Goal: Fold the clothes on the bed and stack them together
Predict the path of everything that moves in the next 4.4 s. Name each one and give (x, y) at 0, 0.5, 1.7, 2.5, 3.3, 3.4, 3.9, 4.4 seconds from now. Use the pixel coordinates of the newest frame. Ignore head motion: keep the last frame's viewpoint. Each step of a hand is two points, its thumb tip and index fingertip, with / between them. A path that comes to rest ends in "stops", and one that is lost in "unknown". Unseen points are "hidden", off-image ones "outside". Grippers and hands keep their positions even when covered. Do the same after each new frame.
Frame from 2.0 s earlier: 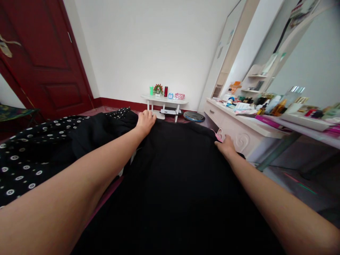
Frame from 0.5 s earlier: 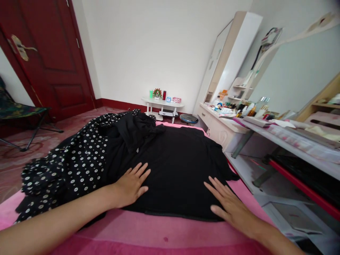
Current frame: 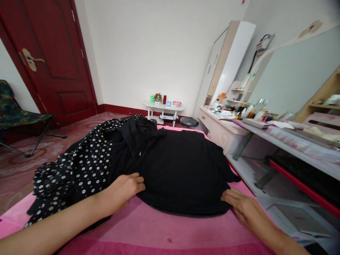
black long-sleeved top: (183, 174) (186, 185) (179, 177) (179, 177) (177, 184) (175, 186) (179, 182) (186, 181)
left hand: (132, 190)/(143, 195) (160, 217)/(161, 210) (180, 162)/(175, 152) (142, 126)/(139, 120) (135, 193)/(136, 176) (128, 203)/(128, 191) (147, 200)/(144, 199) (177, 227)/(178, 231)
right hand: (233, 204)/(219, 202) (217, 214)/(209, 205) (178, 155)/(180, 149) (171, 161)/(166, 162) (170, 157)/(174, 152) (168, 155)/(172, 149) (177, 143)/(177, 138) (178, 149)/(179, 146)

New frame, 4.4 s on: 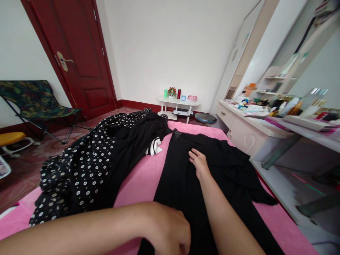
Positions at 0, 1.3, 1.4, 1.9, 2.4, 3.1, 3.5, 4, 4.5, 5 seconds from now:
black long-sleeved top: (197, 191) (194, 173) (194, 173) (192, 168) (195, 168) (198, 171) (194, 170) (194, 170) (194, 170) (192, 211)
left hand: outside (181, 157)/(179, 146) (181, 157)/(180, 147) (181, 157)/(182, 149) (182, 156)/(182, 146) (182, 156)/(183, 147) (181, 156)/(180, 145) (173, 148)/(173, 141) (179, 165)/(179, 154) outside
right hand: (190, 150)/(191, 146) (185, 151)/(191, 156) (189, 139)/(190, 146) (178, 134)/(179, 134) (187, 138)/(191, 142) (213, 149)/(218, 152) (179, 140)/(177, 136) (175, 144)/(178, 138) (188, 158)/(185, 153) (191, 160)/(187, 155)

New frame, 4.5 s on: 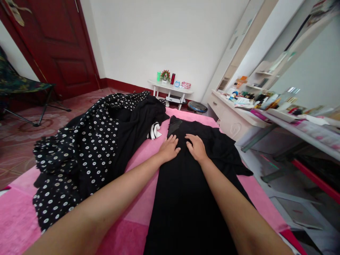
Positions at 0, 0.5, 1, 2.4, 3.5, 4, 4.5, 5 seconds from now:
black long-sleeved top: (191, 181) (193, 183) (194, 176) (200, 169) (192, 163) (193, 170) (190, 157) (189, 157)
left hand: (179, 148)/(178, 139) outside/(193, 230) (208, 253)/(201, 248) unknown
right hand: (187, 142)/(184, 137) (190, 144)/(187, 140) (193, 143)/(188, 139) (226, 147)/(224, 144) (211, 200)/(201, 210) (193, 151)/(189, 148) (183, 127)/(185, 128) (187, 122)/(186, 123)

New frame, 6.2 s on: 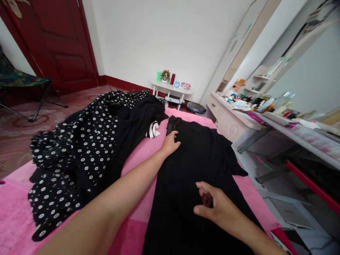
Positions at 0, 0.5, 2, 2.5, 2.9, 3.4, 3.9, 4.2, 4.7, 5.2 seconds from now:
black long-sleeved top: (191, 174) (198, 177) (200, 155) (199, 160) (199, 160) (199, 160) (198, 166) (198, 169) (194, 175) (192, 173)
left hand: (179, 143)/(178, 133) (177, 161)/(186, 150) (179, 116)/(179, 116) (186, 126)/(184, 125) (189, 135)/(184, 129) (190, 161)/(188, 148) (189, 160)/(189, 148) (187, 159)/(192, 154) (180, 155)/(184, 142) (172, 132)/(179, 129)
right hand: (196, 204)/(196, 196) outside/(187, 254) (184, 170)/(182, 154) (184, 170)/(182, 155) (185, 168)/(185, 155) (212, 159)/(206, 160) (258, 147)/(260, 150) (287, 70)/(282, 70) (234, 192)/(233, 176) (239, 197)/(232, 182)

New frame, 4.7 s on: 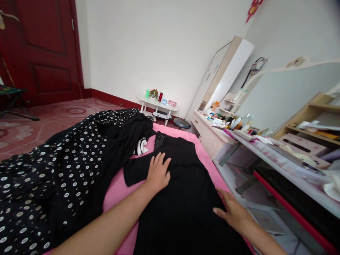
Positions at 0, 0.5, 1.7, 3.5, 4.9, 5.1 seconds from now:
black long-sleeved top: (181, 191) (179, 189) (169, 183) (169, 183) (184, 187) (185, 170)
left hand: (167, 172)/(171, 158) (160, 148)/(166, 145) (174, 162)/(173, 151) (172, 164)/(175, 157) (171, 123)/(170, 112) (219, 222)/(237, 208)
right hand: (216, 204)/(215, 189) (218, 208)/(213, 194) (182, 177)/(180, 168) (175, 187)/(169, 190) (182, 155)/(179, 152) unknown

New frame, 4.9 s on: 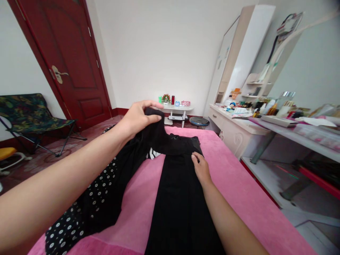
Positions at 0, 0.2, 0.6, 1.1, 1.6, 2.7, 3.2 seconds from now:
black long-sleeved top: (181, 188) (183, 170) (185, 190) (193, 184) (192, 168) (187, 191) (184, 194)
left hand: (163, 123)/(163, 112) (217, 230)/(244, 214) (193, 170)/(196, 159) (193, 170)/(189, 155) (191, 167)/(182, 153) (182, 171)/(181, 159) (144, 242)/(172, 233)

